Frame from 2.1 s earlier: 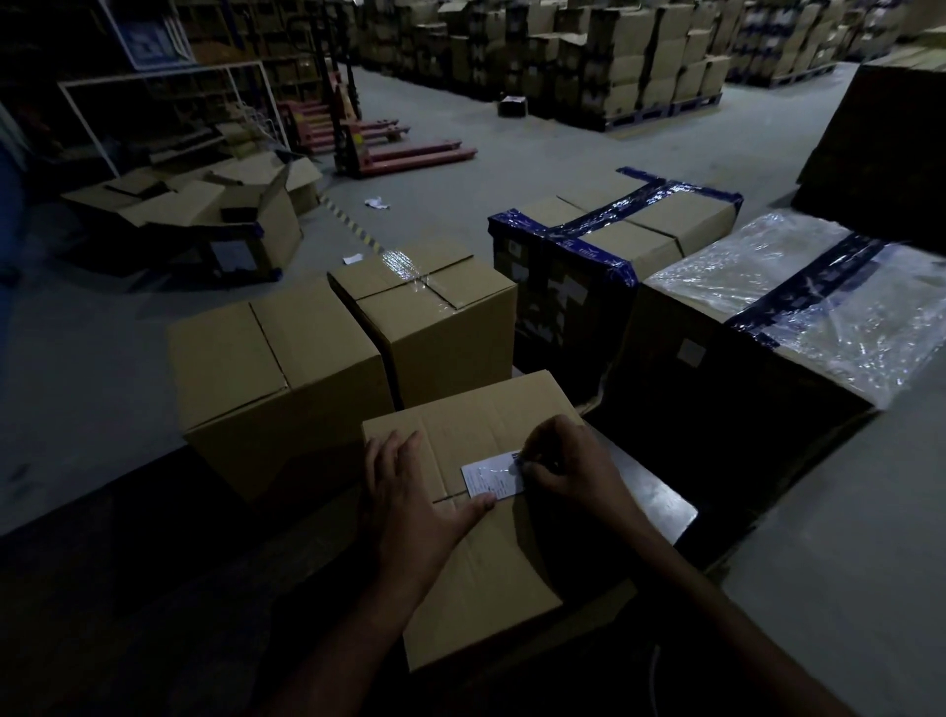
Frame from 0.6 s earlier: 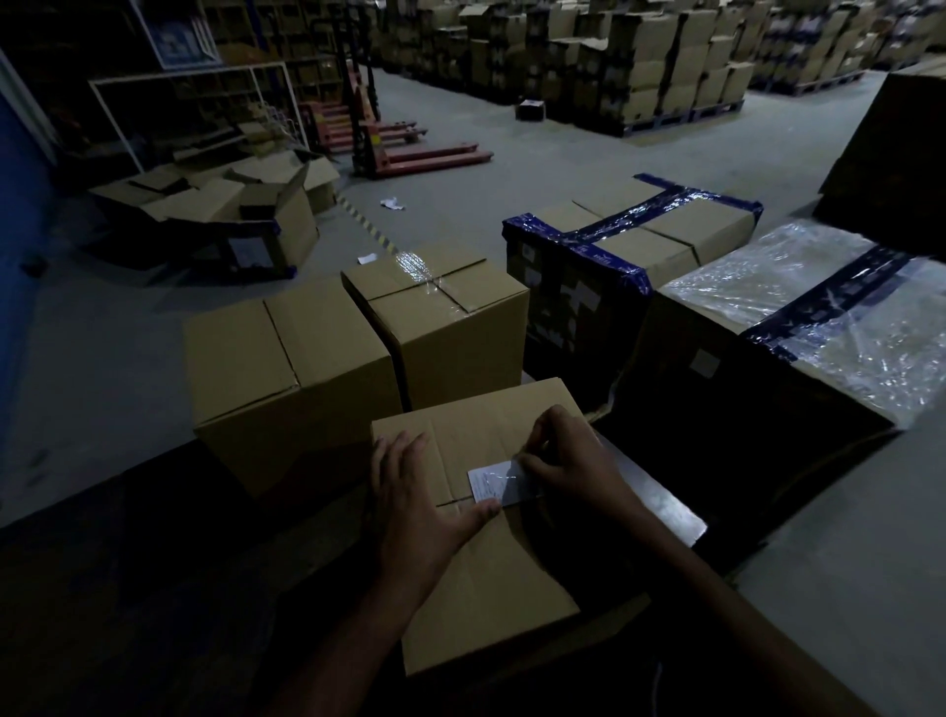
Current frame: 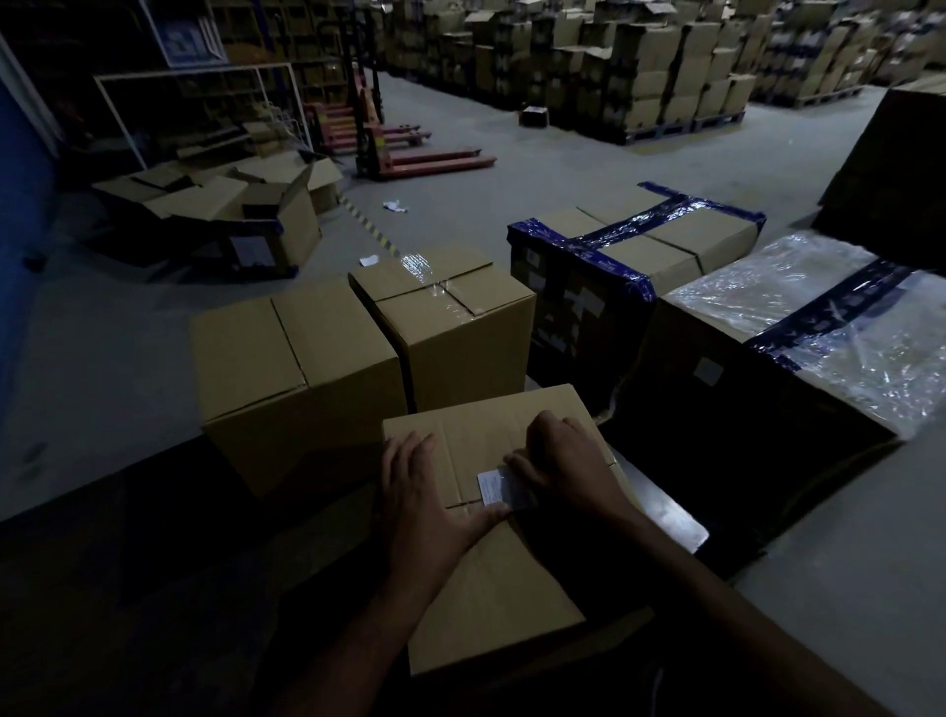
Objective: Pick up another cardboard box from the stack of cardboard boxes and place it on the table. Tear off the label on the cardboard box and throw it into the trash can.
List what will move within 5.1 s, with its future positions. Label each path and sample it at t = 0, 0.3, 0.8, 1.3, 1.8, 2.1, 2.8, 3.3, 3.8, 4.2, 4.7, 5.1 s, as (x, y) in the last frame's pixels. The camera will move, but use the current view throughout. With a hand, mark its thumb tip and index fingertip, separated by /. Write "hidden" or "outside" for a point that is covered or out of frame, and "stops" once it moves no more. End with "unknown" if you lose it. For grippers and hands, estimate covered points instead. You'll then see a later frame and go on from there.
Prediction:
brown cardboard box: (503, 526) (505, 531) (502, 522) (495, 522) (560, 544) (560, 544) (560, 544) (504, 526) (456, 543) (348, 550) (243, 337) (355, 222)
white barcode label: (507, 488) (509, 491) (548, 481) (711, 597) outside outside hidden hidden hidden hidden hidden hidden
left hand: (504, 501)/(427, 432) (501, 502)/(431, 432) (433, 444)/(435, 417) (648, 575)/(647, 533) outside outside/(805, 704) (822, 579)/(808, 532) (505, 512)/(461, 469) (404, 592)/(329, 545) outside/(10, 620) outside (180, 135)/(149, 100)
right hand: (508, 453)/(532, 445) (496, 465)/(519, 465) (563, 456)/(561, 468) (731, 599)/(735, 588) outside outside (766, 580)/(774, 585) (601, 548)/(603, 491) (551, 575)/(570, 523) (488, 578)/(520, 487) (325, 308)/(373, 230) (465, 113)/(484, 86)

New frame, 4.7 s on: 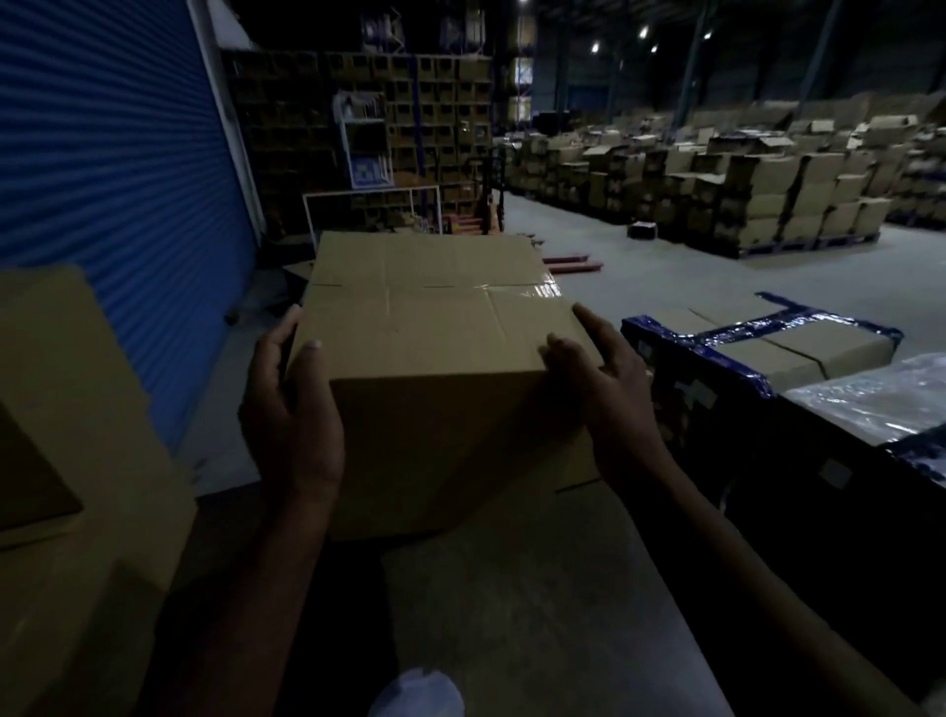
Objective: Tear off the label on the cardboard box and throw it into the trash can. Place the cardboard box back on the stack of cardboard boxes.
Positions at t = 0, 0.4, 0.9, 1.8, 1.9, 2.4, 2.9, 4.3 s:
brown cardboard box: (440, 370) (514, 301) (569, 312) (559, 321) (555, 305) stops
brown cardboard box: (44, 392) (44, 392) (44, 392) (44, 392) (44, 392) (44, 392) (44, 392) outside
left hand: (305, 343)/(294, 308) (463, 242)/(446, 224) (558, 236)/(537, 224) (578, 243)/(555, 231) (563, 248)/(542, 234) (332, 360)/(298, 340) outside outside
right hand: (557, 336)/(579, 298) (628, 235)/(639, 218) (671, 232)/(670, 225) (642, 244)/(645, 221) (620, 253)/(618, 230) (367, 357)/(357, 334) outside outside/(17, 318)

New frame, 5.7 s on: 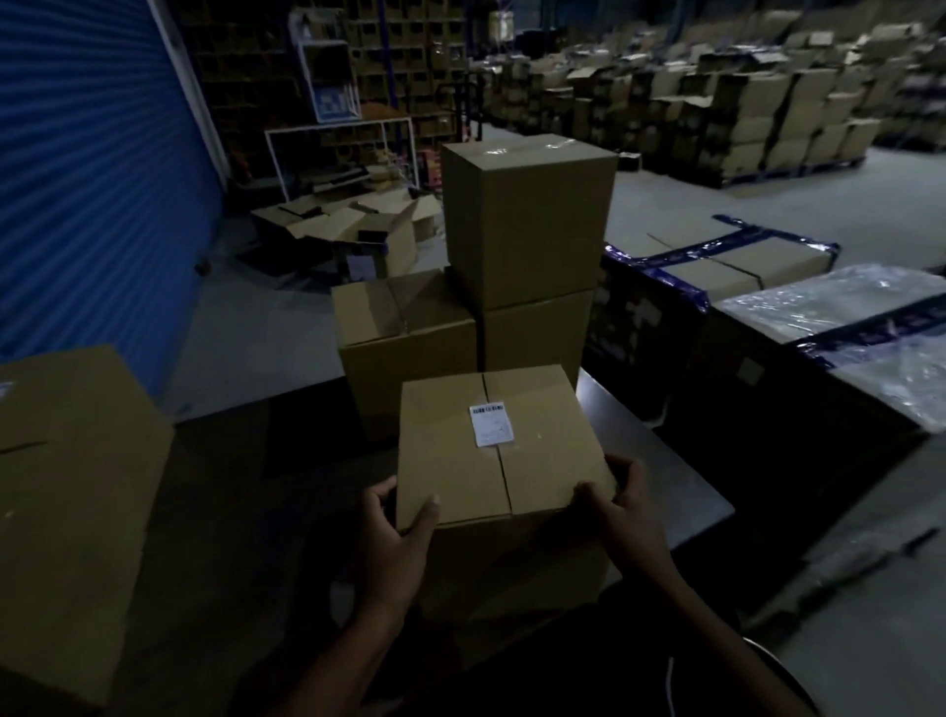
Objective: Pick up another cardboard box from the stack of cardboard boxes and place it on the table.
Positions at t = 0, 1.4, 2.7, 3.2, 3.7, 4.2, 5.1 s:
brown cardboard box: (500, 488) (579, 469) (574, 471) (574, 472) (574, 467) (559, 464) (579, 470)
white barcode label: (491, 423) (573, 414) (569, 409) (574, 416) (574, 412) (565, 411) (564, 409)
left hand: (435, 502)/(404, 480) (562, 417)/(519, 365) (563, 414)/(521, 364) (563, 417)/(520, 363) (566, 413)/(519, 364) (533, 428)/(485, 380) (558, 402)/(515, 353)
right hand: (579, 480)/(602, 455) (585, 418)/(595, 406) (577, 410)/(577, 396) (589, 415)/(596, 403) (594, 419)/(608, 407) (595, 400)/(592, 392) (574, 410)/(581, 391)

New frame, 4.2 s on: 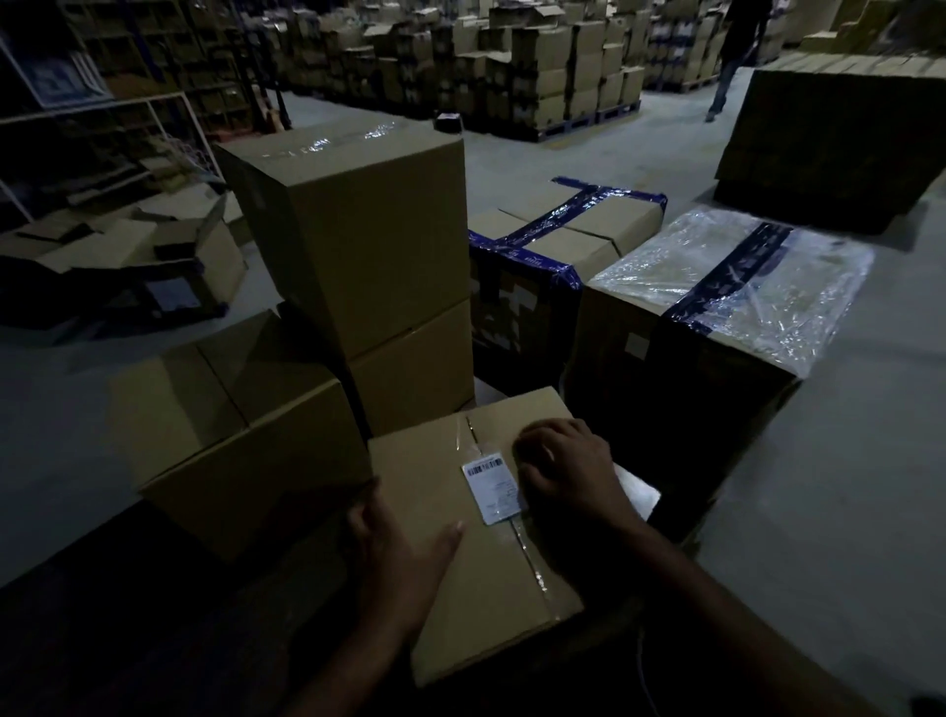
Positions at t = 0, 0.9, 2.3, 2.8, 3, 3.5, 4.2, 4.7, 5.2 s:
brown cardboard box: (495, 532) (516, 531) (510, 520) (510, 521) (508, 522) (507, 523) (491, 519) (478, 521) (477, 522)
white barcode label: (492, 488) (490, 485) (478, 486) (482, 487) (481, 488) (481, 488) (468, 491) (467, 500) (467, 499)
left hand: (460, 524)/(379, 474) (485, 488)/(409, 422) (472, 482)/(393, 435) (475, 481)/(394, 434) (474, 481)/(395, 434) (473, 480)/(394, 435) (431, 482)/(358, 451) (461, 493)/(382, 434) (460, 496)/(384, 433)
right hand: (524, 466)/(517, 451) (502, 481)/(504, 455) (490, 490)/(497, 484) (509, 493)/(512, 478) (511, 501)/(516, 485) (512, 503)/(522, 484) (507, 495)/(502, 493) (490, 511)/(492, 491) (502, 506)/(499, 479)

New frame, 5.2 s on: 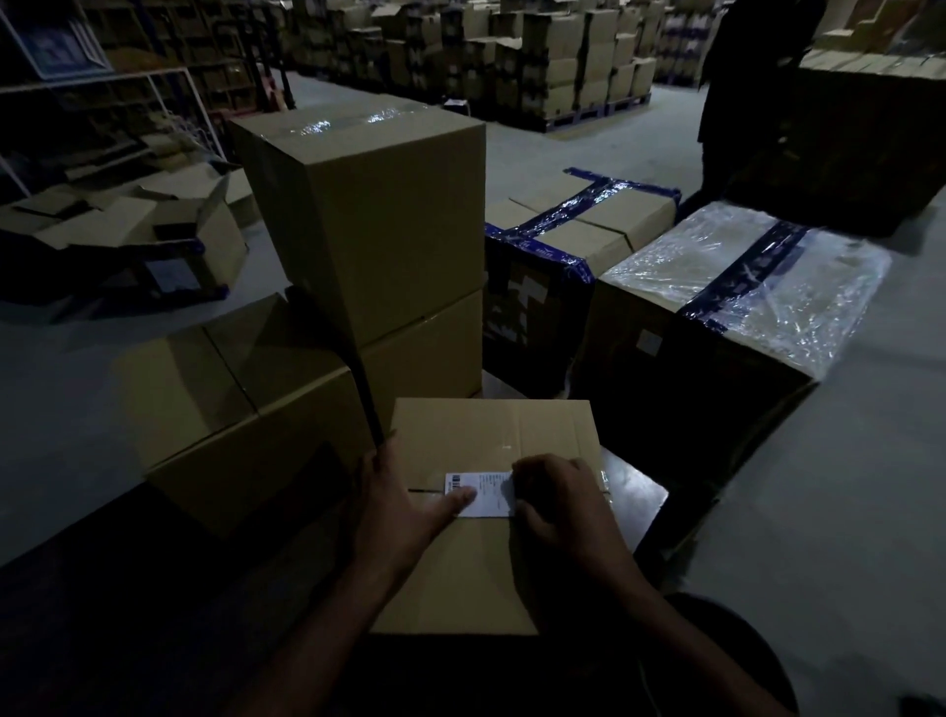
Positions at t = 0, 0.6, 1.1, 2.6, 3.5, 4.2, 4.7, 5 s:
left hand: (474, 490)/(396, 424) (481, 509)/(395, 425) (483, 510)/(395, 425) (471, 513)/(373, 456) (483, 517)/(376, 442) (484, 517)/(385, 435) stops
right hand: (516, 502)/(513, 474) (513, 498)/(511, 472) (515, 497)/(512, 469) (518, 505)/(510, 482) (501, 484)/(508, 464) (506, 480)/(514, 451) (502, 493)/(511, 453) (505, 488)/(514, 452)

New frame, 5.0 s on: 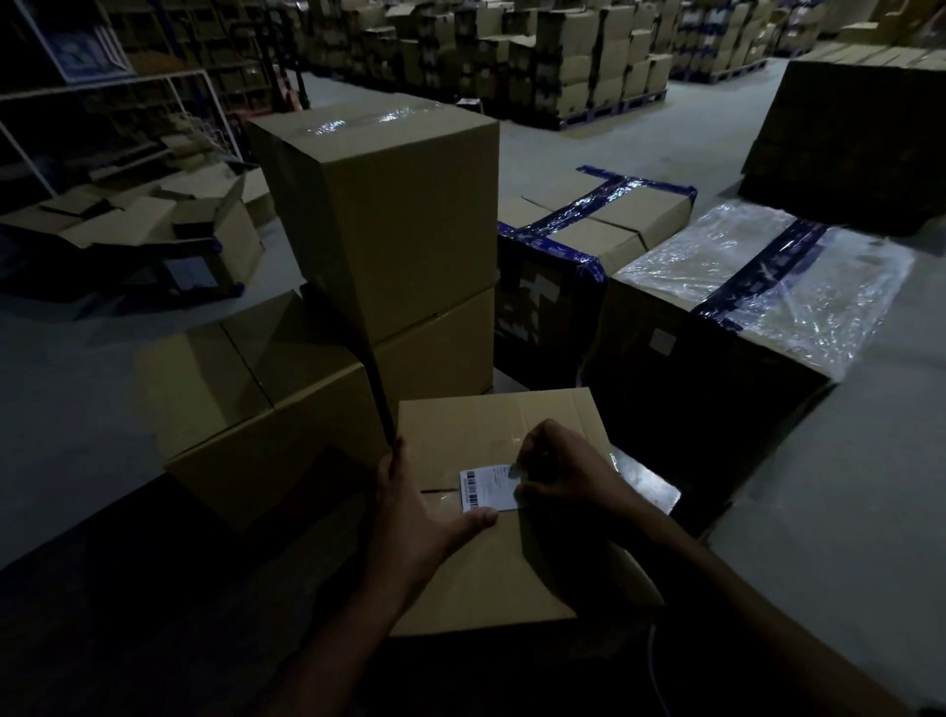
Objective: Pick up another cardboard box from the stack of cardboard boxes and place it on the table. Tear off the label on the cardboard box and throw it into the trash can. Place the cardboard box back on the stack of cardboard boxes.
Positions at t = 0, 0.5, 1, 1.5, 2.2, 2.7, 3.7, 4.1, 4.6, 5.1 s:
brown cardboard box: (506, 513) (507, 514) (511, 513) (495, 505) (478, 499) (478, 499) (476, 507) (434, 538) (281, 631) (110, 469)
white barcode label: (495, 488) (496, 491) (495, 456) (570, 503) (800, 690) (781, 682) hidden hidden hidden hidden
left hand: (496, 512)/(400, 430) (496, 512)/(397, 428) (488, 546)/(404, 427) (468, 496)/(430, 423) (786, 684)/(771, 639) (798, 649)/(780, 606) (473, 483)/(427, 450) (363, 548)/(290, 526) outside outside
right hand: (517, 485)/(526, 449) (512, 482)/(511, 440) (516, 439)/(513, 452) (600, 497)/(597, 498) outside/(823, 711) outside (577, 528)/(597, 465) (525, 547)/(526, 499) (372, 663)/(393, 566) (202, 523)/(215, 338)

